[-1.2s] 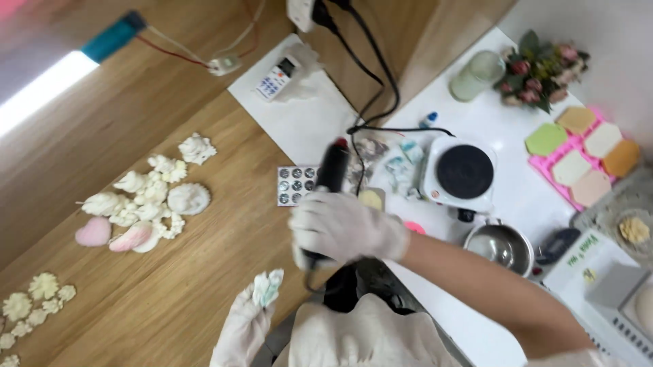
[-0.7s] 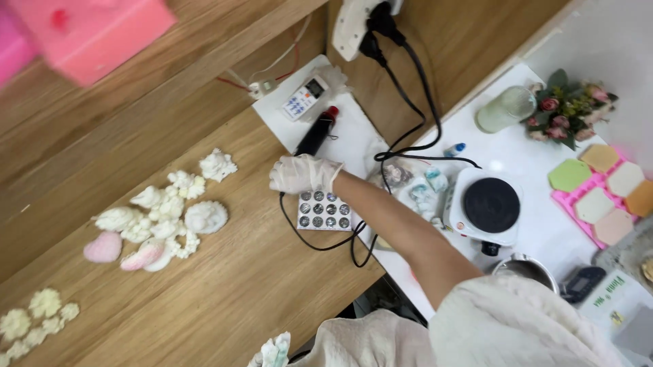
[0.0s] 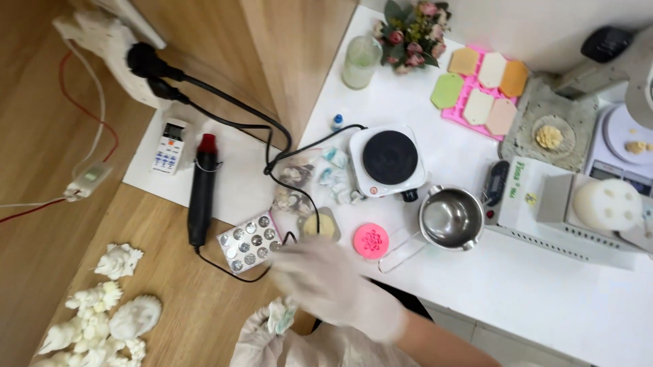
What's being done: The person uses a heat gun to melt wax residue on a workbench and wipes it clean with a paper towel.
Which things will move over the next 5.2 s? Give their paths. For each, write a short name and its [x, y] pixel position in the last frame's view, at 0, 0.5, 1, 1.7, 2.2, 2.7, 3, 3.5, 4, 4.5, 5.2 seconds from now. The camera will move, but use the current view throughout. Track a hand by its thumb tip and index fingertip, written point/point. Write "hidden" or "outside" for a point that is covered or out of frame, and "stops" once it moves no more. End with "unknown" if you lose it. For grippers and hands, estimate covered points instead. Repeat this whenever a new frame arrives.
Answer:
crumpled blue-stained paper towel: [280, 315] [323, 288] [331, 291] [318, 267] [239, 245] [260, 255] [297, 256] hidden hidden hidden hidden
steel melting pot with wire handle: [451, 217] [451, 217] [401, 165] [400, 155] [399, 152] [399, 152] [399, 152] [399, 152] [399, 152] [399, 152] hidden
gray square mold with yellow wax: [319, 225] [319, 225] [319, 225] [319, 225] [319, 225] [319, 255] [432, 256] [441, 255] stops
round pink flower mold: [370, 241] [370, 241] [370, 241] [370, 241] [370, 241] [370, 241] [370, 241] [370, 241] [370, 241] [373, 246] [521, 300]
pile of used blue-stained tissues: [336, 175] [336, 175] [336, 175] [336, 175] [336, 175] [336, 175] [336, 175] [336, 175] [339, 189] [336, 221] [373, 338]
tray of round metal pieces: [250, 243] [250, 243] [250, 243] [250, 243] [192, 245] stops
left hand: [273, 320]/[276, 308] [312, 291]/[314, 281] [320, 293]/[324, 276] [314, 277]/[314, 258] [237, 255]/[242, 242] [253, 265]/[254, 253] [290, 255]/[291, 242] [327, 177]/[331, 161] [359, 207]/[340, 172] [348, 221]/[337, 216] [375, 323]/[372, 320]
right hand: [286, 273]/[277, 261] [410, 246]/[402, 240] [413, 221]/[413, 226] [410, 206]/[406, 209] [330, 264]/[339, 237] [313, 276]/[334, 230] [407, 260]/[441, 245] [409, 284]/[432, 254] [387, 285]/[392, 264] [356, 269]/[374, 225] [496, 304]/[532, 284]

